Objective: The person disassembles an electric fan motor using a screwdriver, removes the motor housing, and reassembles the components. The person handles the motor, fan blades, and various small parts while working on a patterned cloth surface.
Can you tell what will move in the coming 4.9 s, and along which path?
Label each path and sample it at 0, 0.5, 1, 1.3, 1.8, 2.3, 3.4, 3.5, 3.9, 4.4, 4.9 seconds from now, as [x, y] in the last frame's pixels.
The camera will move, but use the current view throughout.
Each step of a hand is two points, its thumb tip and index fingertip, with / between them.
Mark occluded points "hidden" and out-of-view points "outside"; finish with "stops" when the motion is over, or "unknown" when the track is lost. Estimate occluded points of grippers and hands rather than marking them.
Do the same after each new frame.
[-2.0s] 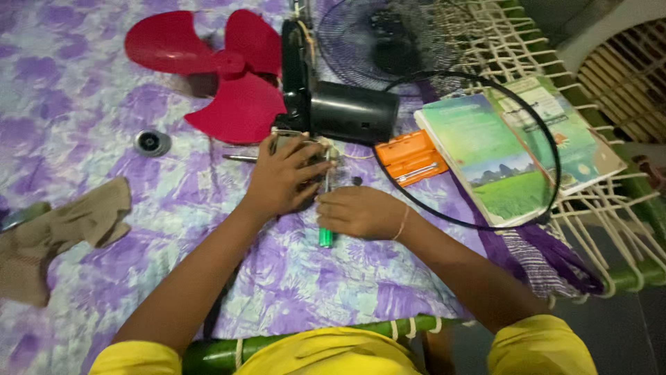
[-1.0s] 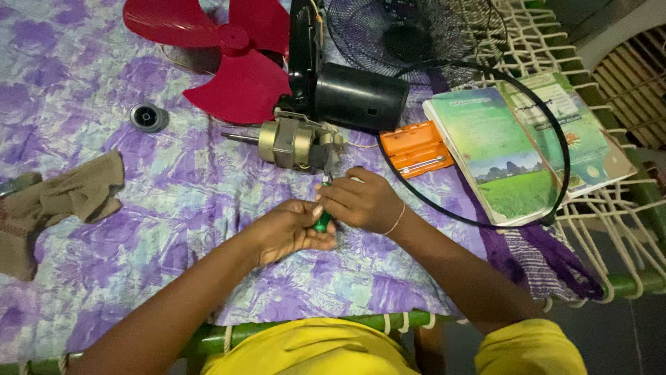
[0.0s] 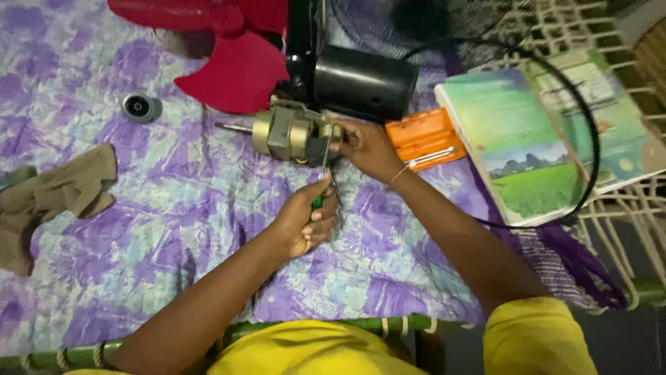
green-handled screwdriver: [322, 182] [315, 170] [317, 174] [323, 164] [322, 162] [319, 164] [313, 149] [321, 151] [308, 180] [246, 144] [244, 147]
metal fan motor with attached black stand: [288, 135] [298, 125] [309, 126] [302, 120] [306, 118] [304, 113] [309, 112] [316, 110] [323, 105] [263, 69] [247, 53]
left hand: [324, 175]/[328, 196] [322, 176]/[307, 186] [314, 167]/[330, 184] [328, 171]/[322, 191] [324, 175]/[312, 183] [328, 165]/[318, 183] [293, 163]/[286, 160] [304, 169]/[295, 158] [316, 189]/[303, 195] [253, 142]/[259, 159] [251, 144]/[258, 159]
right hand: [336, 151]/[332, 127] [334, 139]/[332, 121] [335, 139]/[332, 120] [335, 138]/[334, 125] [336, 136]/[336, 118] [336, 135]/[335, 118] [338, 134]/[337, 116] [337, 132]/[335, 119] [338, 137]/[345, 104] [309, 156]/[313, 128] [308, 154]/[312, 129]

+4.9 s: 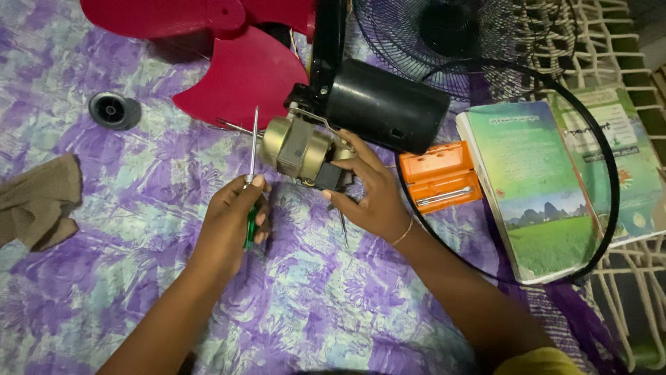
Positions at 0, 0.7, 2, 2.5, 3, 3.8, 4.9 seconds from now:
green-handled screwdriver: [251, 179] [253, 185] [234, 195] [263, 194] [264, 194] [266, 194] [305, 221]
metal fan motor with attached black stand: [302, 151] [299, 148] [273, 152] [275, 155] [275, 155] [277, 154] [283, 159]
left hand: [260, 178]/[266, 193] [263, 183]/[271, 201] [231, 206]/[233, 188] [259, 203]/[259, 186] [258, 204]/[260, 192] [261, 201]/[262, 193] [318, 223]/[313, 236]
right hand: [327, 195]/[334, 165] [322, 189]/[335, 161] [348, 188]/[360, 130] [346, 191]/[351, 137] [345, 194]/[347, 139] [346, 193]/[346, 140] [347, 181]/[343, 141]

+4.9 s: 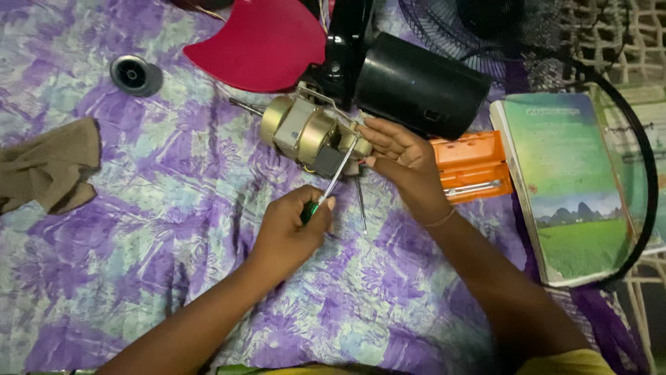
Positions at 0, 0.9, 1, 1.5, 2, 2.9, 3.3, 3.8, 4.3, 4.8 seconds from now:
green-handled screwdriver: [323, 199] [353, 181] [351, 181] [339, 180] [378, 176] [436, 103] [433, 106] [370, 141] [275, 228] [235, 231]
metal fan motor with attached black stand: [305, 132] [329, 128] [332, 128] [333, 127] [361, 126] [333, 131] [321, 140] [229, 193] [179, 185] [160, 186]
left hand: [336, 202]/[330, 215] [358, 187]/[352, 212] [357, 188]/[349, 202] [345, 190]/[332, 204] [395, 154]/[406, 138] [367, 49]/[341, 33] [340, 26]/[333, 5] [101, 72]/[97, 34] [71, 82]/[109, 84] [77, 121]/[53, 117]
right hand: [370, 161]/[368, 118] [378, 150]/[377, 131] [379, 150]/[377, 130] [378, 148]/[375, 128] [364, 200]/[360, 189] [438, 104]/[415, 111] [434, 105]/[411, 113] [363, 149]/[355, 145] [281, 246]/[275, 215] [241, 242]/[234, 218]

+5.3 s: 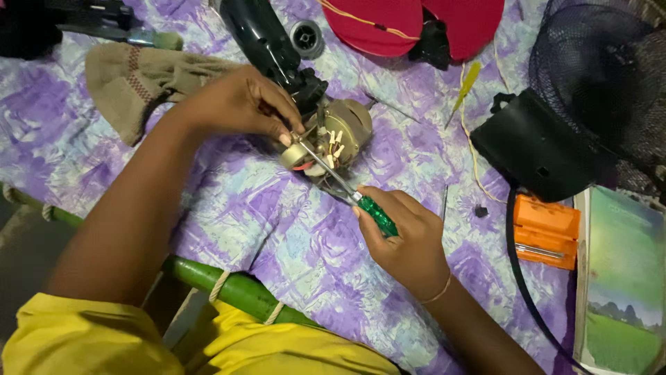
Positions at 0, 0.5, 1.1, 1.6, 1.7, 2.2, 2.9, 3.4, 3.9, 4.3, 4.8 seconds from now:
green-handled screwdriver: [357, 197] [356, 197] [351, 191] [351, 199] [349, 199] [341, 198] [363, 201] [299, 189] [277, 178] [277, 174] [280, 167]
metal fan motor with attached black stand: [333, 135] [331, 136] [336, 129] [335, 137] [333, 137] [333, 137] [324, 132] [318, 132] [328, 130] stops
left hand: [285, 143]/[301, 129] [291, 143]/[302, 129] [292, 144]/[316, 121] [292, 152]/[314, 129] [292, 151]/[313, 131] [282, 147]/[304, 128] [289, 122]/[299, 106] [293, 129]/[301, 115] [295, 132]/[300, 121] [296, 133]/[300, 121] [273, 95]/[271, 91]
right hand: [358, 210]/[364, 187] [357, 209]/[362, 186] [355, 205]/[359, 181] [352, 210]/[352, 188] [350, 210]/[351, 188] [354, 204]/[335, 197] [377, 216]/[400, 200] [272, 263]/[263, 248] [234, 239]/[224, 222] [234, 235]/[227, 220] [241, 224]/[229, 212]

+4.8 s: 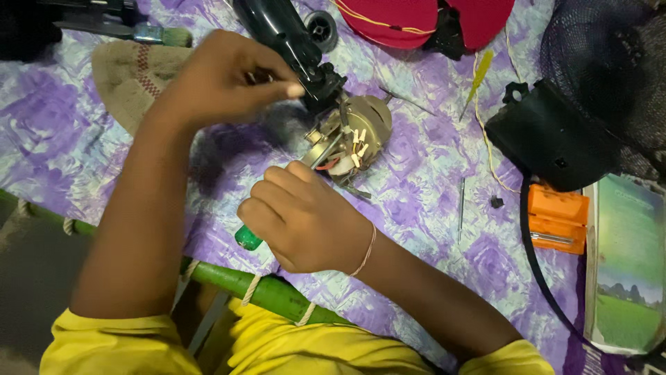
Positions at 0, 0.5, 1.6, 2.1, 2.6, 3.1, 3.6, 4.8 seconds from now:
green-handled screwdriver: [307, 172] [299, 174] [266, 178] [277, 166] [287, 179] [278, 178] [277, 181] [196, 185]
metal fan motor with attached black stand: [354, 133] [354, 133] [333, 152] [333, 134] [335, 139] [334, 135] [338, 131] [334, 135]
left hand: [294, 95]/[289, 91] [192, 166]/[209, 174] [261, 217]/[264, 190] [288, 174]/[258, 186] [254, 200]/[250, 196] [271, 202]/[244, 184] [305, 170]/[299, 196] [218, 193]/[197, 202]
right hand: [267, 230]/[258, 219] [262, 233]/[252, 227] [320, 171]/[309, 152] [368, 102]/[349, 100] [372, 103]/[355, 96] [379, 106]/[361, 98] [383, 99]/[361, 92] [376, 103]/[354, 96]

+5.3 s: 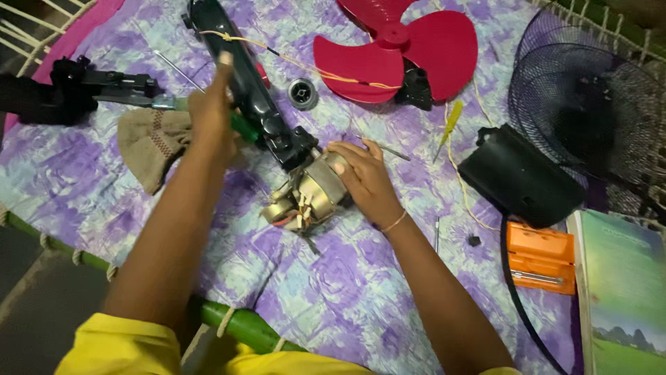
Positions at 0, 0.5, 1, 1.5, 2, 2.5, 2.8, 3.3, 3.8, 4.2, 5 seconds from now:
green-handled screwdriver: [208, 96] [227, 85] [232, 84] [200, 77] [249, 110] [272, 122] [285, 129] [306, 139] [306, 139] [306, 139] hidden
metal fan motor with attached black stand: [316, 187] [327, 183] [324, 182] [326, 179] [321, 186] [314, 195] [320, 191] [313, 213] [307, 216] [300, 210] [309, 201]
left hand: [225, 66]/[231, 89] [273, 85]/[238, 86] [267, 74]/[232, 81] [250, 86]/[192, 79] [234, 70]/[213, 74] [183, 59]/[219, 63] [162, 71]/[203, 60] [155, 88]/[201, 78] [168, 86]/[211, 78] [176, 82]/[199, 74] [177, 81]/[212, 82]
right hand: [336, 166]/[328, 149] [349, 210]/[339, 156] [353, 191]/[343, 159] [361, 165]/[356, 153] [357, 184]/[347, 161] [350, 211]/[330, 167] [349, 196]/[380, 102] [338, 243]/[321, 172] [324, 245]/[315, 177] [314, 239]/[316, 168] [332, 224]/[332, 158]

